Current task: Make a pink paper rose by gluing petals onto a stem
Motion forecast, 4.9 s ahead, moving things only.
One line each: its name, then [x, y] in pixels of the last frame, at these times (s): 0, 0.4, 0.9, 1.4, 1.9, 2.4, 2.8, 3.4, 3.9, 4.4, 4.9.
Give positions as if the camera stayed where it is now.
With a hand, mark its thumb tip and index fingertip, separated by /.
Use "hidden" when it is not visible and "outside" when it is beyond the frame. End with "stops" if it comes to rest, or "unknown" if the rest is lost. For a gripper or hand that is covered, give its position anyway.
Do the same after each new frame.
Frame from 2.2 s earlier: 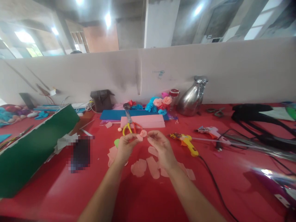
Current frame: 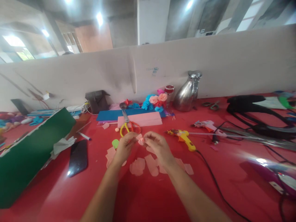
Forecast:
pink paper rose on a stem: [141, 140] [141, 140] [141, 141] [142, 142] [144, 144] [145, 147] [144, 144] [142, 140] [140, 133] [142, 133] [135, 129]
left hand: [138, 138]/[142, 138] [138, 138]/[142, 138] [138, 139]/[142, 137] [140, 140]/[143, 142] [140, 141]/[142, 145] [141, 143]/[143, 148] [140, 141]/[143, 143] [140, 140]/[143, 141] [139, 138]/[141, 137] [141, 138]/[142, 137] [136, 135]/[137, 135]
right hand: [144, 138]/[145, 141] [145, 136]/[145, 144] [145, 139]/[146, 144] [145, 137]/[145, 141] [147, 136]/[146, 142] [146, 140]/[146, 146] [151, 132]/[148, 138] [149, 134]/[147, 138] [144, 138]/[144, 136] stops

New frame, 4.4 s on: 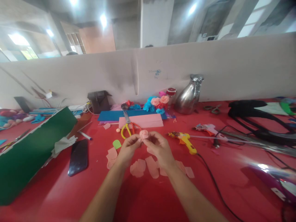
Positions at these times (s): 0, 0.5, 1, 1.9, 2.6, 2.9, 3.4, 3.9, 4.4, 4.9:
pink paper rose on a stem: [143, 134] [137, 130] [141, 132] [141, 137] [143, 131] [140, 131] [138, 132] [136, 131] stops
yellow hot glue gun: [185, 139] [185, 139] [185, 139] [185, 139] [185, 139] [185, 139] [180, 129] [157, 134] [151, 136] [151, 137]
left hand: [142, 140]/[143, 139] [138, 136]/[138, 136] [142, 139]/[141, 140] [141, 139]/[143, 139] [142, 137]/[144, 139] [140, 136]/[141, 139] [138, 137]/[139, 140] [136, 136]/[138, 137] stops
right hand: [145, 139]/[146, 137] [146, 140]/[145, 139] [144, 139]/[141, 138] [147, 140]/[144, 139] [149, 137]/[147, 135] [182, 142]/[185, 143] [178, 136]/[175, 129] [152, 138]/[154, 142] [150, 141]/[149, 142] [150, 141]/[150, 141]

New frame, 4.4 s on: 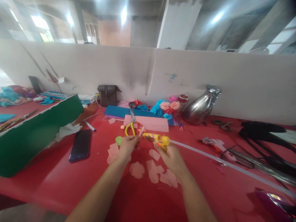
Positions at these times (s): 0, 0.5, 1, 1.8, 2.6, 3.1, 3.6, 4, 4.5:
yellow hot glue gun: [160, 141] [160, 141] [160, 142] [161, 141] [181, 145] [183, 148] stops
right hand: [156, 145]/[154, 145] [156, 145]/[154, 145] [156, 145]/[155, 145] [157, 144]/[156, 147] [178, 144]/[181, 145] [162, 169]/[157, 169] [159, 170]/[158, 173] [156, 170]/[155, 175] [139, 165]/[136, 164]

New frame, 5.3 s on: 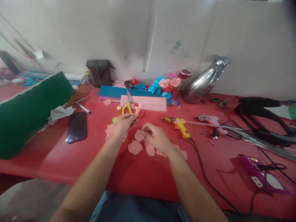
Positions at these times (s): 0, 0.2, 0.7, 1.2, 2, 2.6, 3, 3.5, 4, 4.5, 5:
pink paper rose on a stem: [138, 109] [140, 110] [142, 107] [143, 108] [148, 111] [149, 111] [150, 111] [147, 112] stops
pink paper petal: [139, 136] [142, 131] [150, 120] [141, 118] [146, 115] [148, 113] hidden hidden hidden hidden hidden
left hand: [138, 115]/[138, 116] [139, 115]/[139, 116] [144, 114]/[145, 114] [143, 118]/[145, 121] [147, 119]/[148, 124] [147, 120]/[151, 120] [143, 118]/[145, 115] [146, 117]/[147, 117] [146, 117]/[148, 115] stops
right hand: [144, 132]/[143, 132] [147, 128]/[144, 127] [153, 120]/[155, 122] [144, 118]/[144, 119] [148, 116]/[150, 119] [148, 115]/[151, 115] [151, 115]/[151, 114] [149, 117]/[149, 115] [149, 119]/[148, 117] stops

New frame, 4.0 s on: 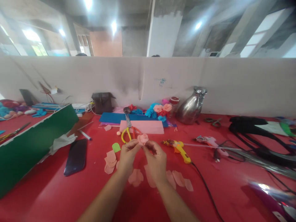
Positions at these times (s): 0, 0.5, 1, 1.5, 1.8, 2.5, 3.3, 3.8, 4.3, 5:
right hand: [145, 145]/[144, 143] [144, 145]/[144, 142] [144, 146]/[143, 144] [146, 145]/[145, 143] [146, 146]/[145, 143] [144, 146]/[143, 144] [145, 145]/[145, 144] [146, 144]/[145, 144] [153, 143]/[149, 143] [152, 142]/[150, 144]

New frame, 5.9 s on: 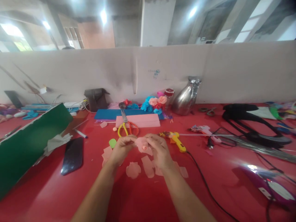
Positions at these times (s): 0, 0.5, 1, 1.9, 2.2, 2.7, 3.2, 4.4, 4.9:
pink paper rose on a stem: [142, 144] [142, 135] [139, 133] [134, 130] stops
yellow hot glue gun: [175, 138] [175, 138] [174, 138] [161, 136] [157, 139] [157, 139] [156, 140] [158, 140] [159, 140]
left hand: [140, 144]/[141, 142] [139, 140]/[139, 140] [138, 139]/[136, 138] [133, 136]/[131, 135] [134, 137]/[133, 135] stops
right hand: [148, 137]/[144, 141] [156, 131]/[153, 130] [174, 143]/[176, 141] [156, 141]/[156, 143] [152, 143]/[154, 148] [151, 143]/[151, 144] stops

